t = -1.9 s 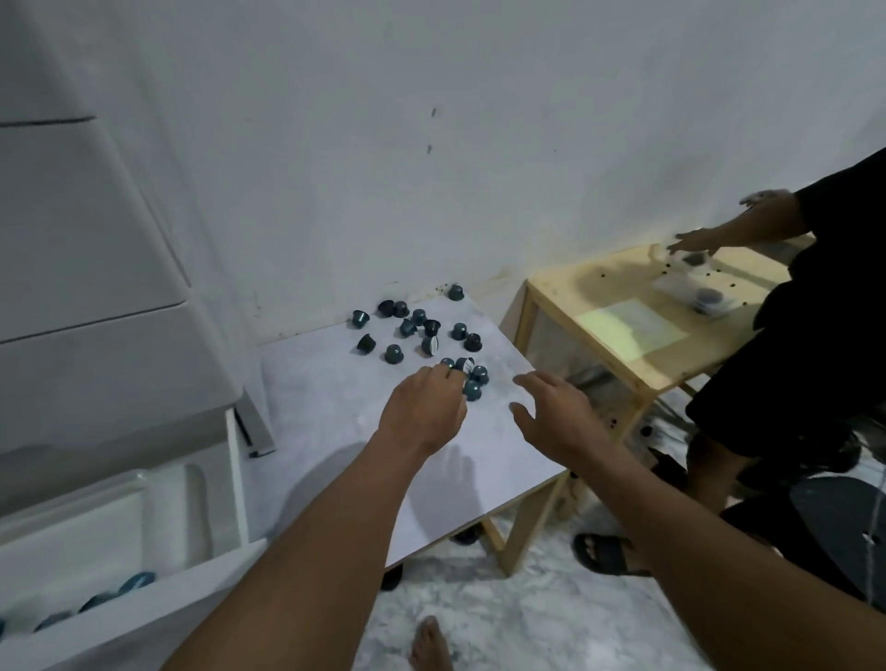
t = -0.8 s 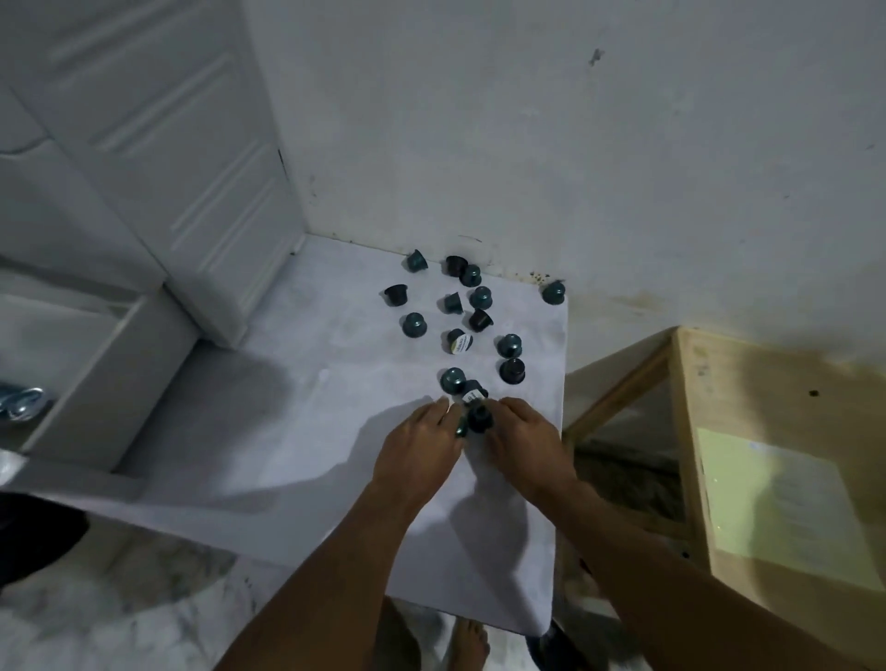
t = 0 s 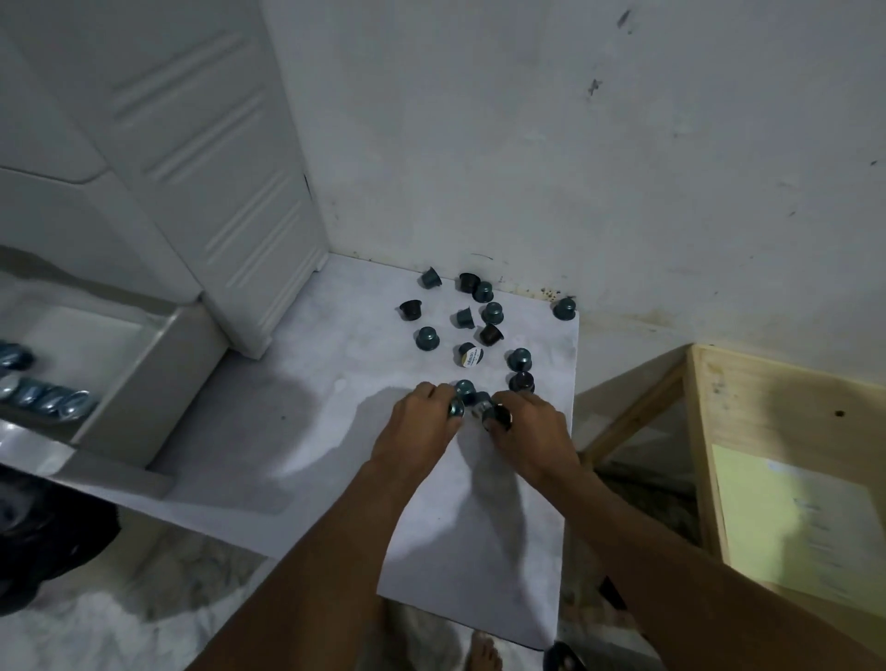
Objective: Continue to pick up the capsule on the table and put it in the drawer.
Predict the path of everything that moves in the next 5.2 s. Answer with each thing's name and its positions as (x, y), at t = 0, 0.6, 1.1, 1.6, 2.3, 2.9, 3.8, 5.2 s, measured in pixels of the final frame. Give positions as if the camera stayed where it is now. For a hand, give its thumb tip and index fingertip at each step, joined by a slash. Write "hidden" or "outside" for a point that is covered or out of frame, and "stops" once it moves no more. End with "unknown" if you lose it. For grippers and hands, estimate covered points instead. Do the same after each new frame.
white-lidded coffee capsule: (455, 407) (382, 317) (286, 351) (4, 368) outside outside (12, 349) outside
blue-lidded coffee capsule: (500, 415) (455, 358) (370, 386) (111, 382) outside (24, 329) (59, 358) (36, 364)
left hand: (459, 409)/(452, 394) (396, 324)/(385, 305) (290, 380)/(289, 337) (6, 393)/(7, 348) outside outside (2, 369)/(34, 347) (3, 313)/(28, 296)
right hand: (491, 413)/(493, 406) (434, 359)/(449, 347) (343, 398)/(367, 353) (75, 407)/(99, 349) outside (5, 337)/(21, 313) (56, 369)/(65, 348) (61, 326)/(92, 309)

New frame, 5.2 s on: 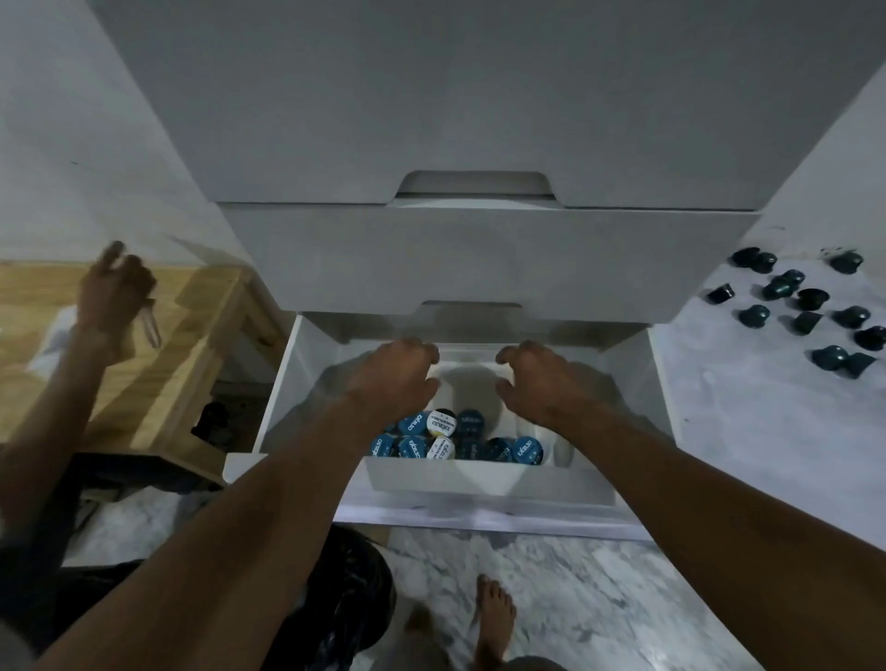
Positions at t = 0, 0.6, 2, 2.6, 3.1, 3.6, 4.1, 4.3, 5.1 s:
blue-lidded teal coffee capsule: (829, 357) (829, 357) (847, 361) (822, 361) (831, 341) (849, 326) outside outside (602, 438)
white-lidded coffee capsule: (858, 364) (858, 364) (866, 371) (848, 362) (868, 355) outside outside outside (691, 424)
left hand: (440, 376)/(436, 355) (665, 381)/(654, 353) (865, 346)/(864, 338) (842, 344)/(837, 341) (860, 336)/(855, 324) outside/(874, 304) outside outside (646, 462)/(608, 419)
right hand: (496, 377)/(498, 354) (743, 406)/(765, 395) outside (873, 350)/(868, 358) (880, 350)/(874, 330) outside outside outside (699, 460)/(689, 410)

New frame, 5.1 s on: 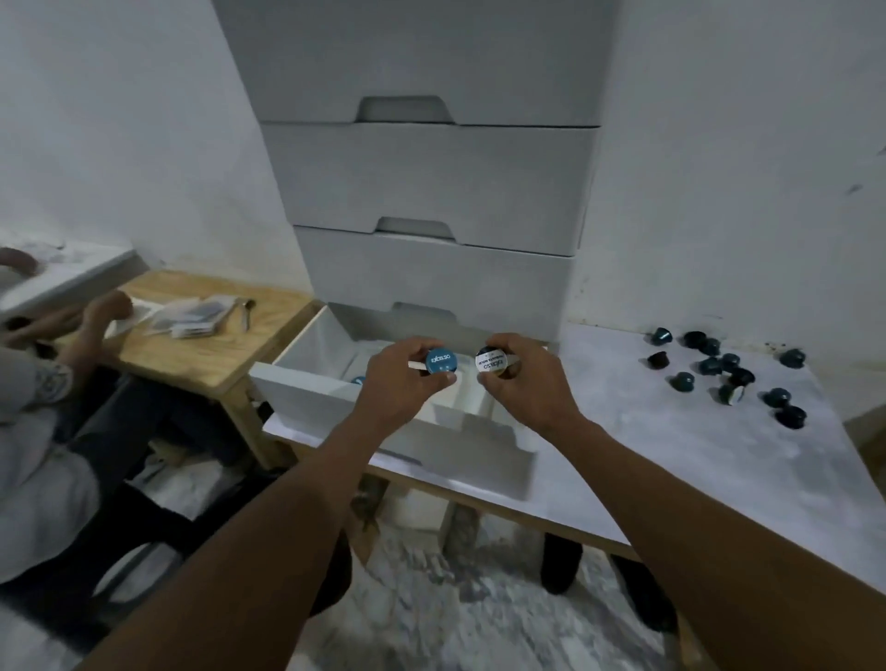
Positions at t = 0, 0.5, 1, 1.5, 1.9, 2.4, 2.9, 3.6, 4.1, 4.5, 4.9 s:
blue-lidded teal coffee capsule: (440, 361) (417, 343) (427, 364) (432, 380) (433, 386) (434, 392) (434, 397) stops
white-lidded coffee capsule: (491, 361) (455, 348) (456, 373) (455, 387) (456, 393) (456, 402) stops
left hand: (454, 371)/(442, 347) (424, 359)/(421, 333) (426, 378)/(433, 360) (426, 394)/(439, 375) (429, 396)/(441, 380) (434, 393)/(437, 387) (431, 397)/(436, 392) (424, 350)/(425, 344) (445, 331)/(454, 318) (549, 363)/(548, 350) (673, 368)/(675, 355)
right hand: (483, 375)/(485, 348) (445, 360)/(448, 337) (451, 379)/(454, 361) (444, 393)/(448, 378) (444, 398)/(449, 382) (452, 393)/(451, 390) (453, 397)/(450, 392) (469, 360)/(476, 357) (507, 356)/(520, 350) (615, 377)/(636, 374) (751, 398)/(769, 384)

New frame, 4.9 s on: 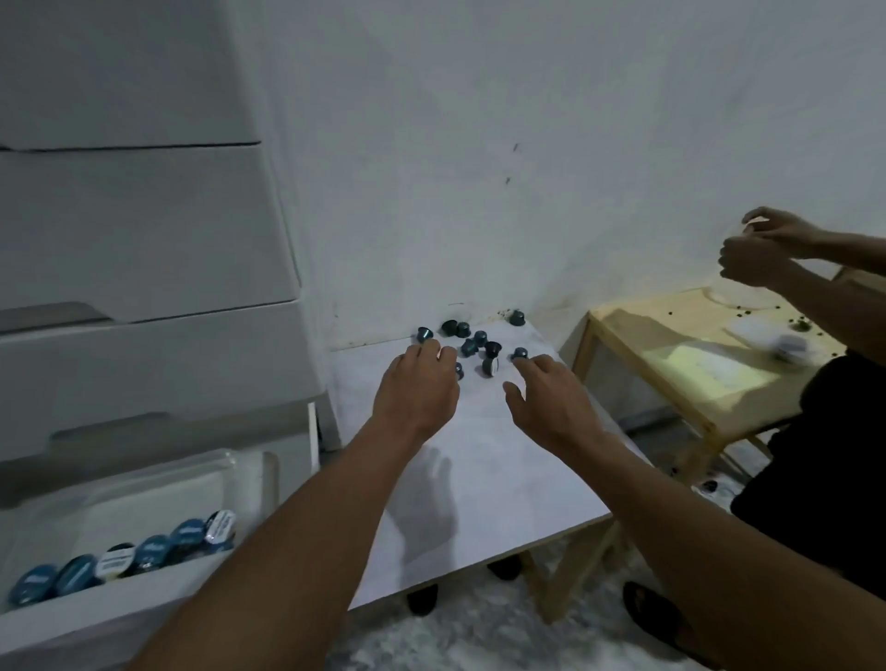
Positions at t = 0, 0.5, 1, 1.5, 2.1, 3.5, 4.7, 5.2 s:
blue-lidded black coffee capsule: (431, 359) (431, 359) (431, 359) (430, 355) (429, 350) (242, 497) (17, 532) (39, 534)
white-lidded teal coffee capsule: (458, 371) (458, 371) (452, 370) (450, 374) (456, 353) (316, 449) (111, 502) (103, 508)
left hand: (443, 379)/(441, 365) (440, 371)/(436, 355) (425, 369)/(424, 353) (422, 355)/(430, 352) (431, 346)/(425, 341) (260, 509)/(237, 468) (23, 538)/(18, 505) (31, 545)/(49, 508)
right hand: (510, 382)/(516, 362) (494, 348)/(491, 332) (459, 359)/(455, 359) (456, 361)/(454, 364) (460, 345)/(461, 344) (330, 468)/(301, 426) (90, 516)/(92, 485) (85, 528)/(88, 494)

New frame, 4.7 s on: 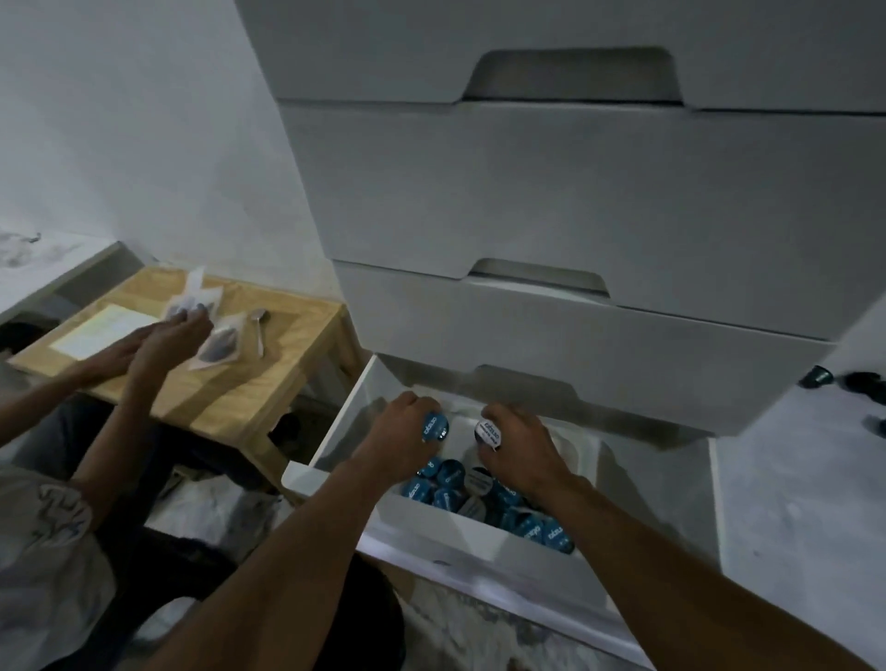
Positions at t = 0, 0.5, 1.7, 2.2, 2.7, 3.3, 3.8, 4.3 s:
white-lidded teal coffee capsule: (489, 433) (474, 430) (468, 437) (458, 435) (456, 436) (458, 446) stops
left hand: (442, 438)/(439, 406) (436, 439)/(446, 412) (434, 446)/(447, 415) (432, 435)/(446, 420) (428, 434)/(443, 419) (450, 410)/(458, 392) (655, 472)/(667, 450) outside
right hand: (481, 443)/(482, 413) (468, 445)/(471, 414) (460, 445)/(468, 416) (459, 447)/(460, 425) (457, 445)/(459, 431) (498, 419)/(514, 403) (733, 507)/(753, 497) outside

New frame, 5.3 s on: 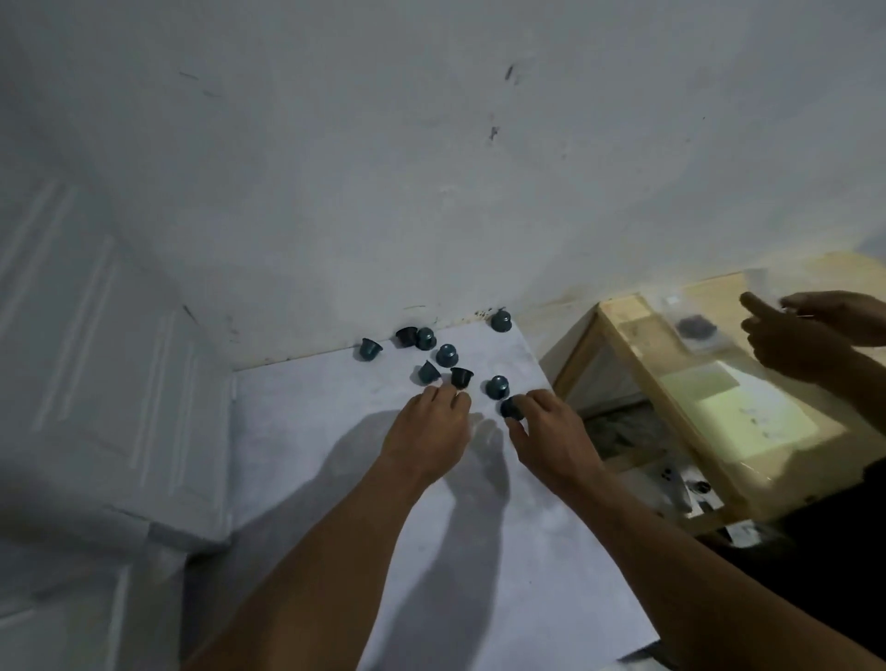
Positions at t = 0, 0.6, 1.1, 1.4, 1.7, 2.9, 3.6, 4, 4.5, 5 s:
white-lidded coffee capsule: hidden hidden (462, 405) (462, 393) (432, 398) outside outside outside outside outside
blue-lidded black coffee capsule: (511, 408) (504, 404) (506, 402) (505, 388) (500, 395) outside outside outside outside outside
left hand: (451, 434)/(452, 420) (457, 421)/(468, 399) (450, 412)/(463, 393) (475, 396)/(467, 370) (452, 407)/(437, 377) outside outside outside outside outside
right hand: (511, 417)/(511, 413) (510, 403)/(507, 396) (506, 405)/(501, 383) (501, 395)/(504, 382) (490, 405)/(499, 391) outside outside outside outside outside

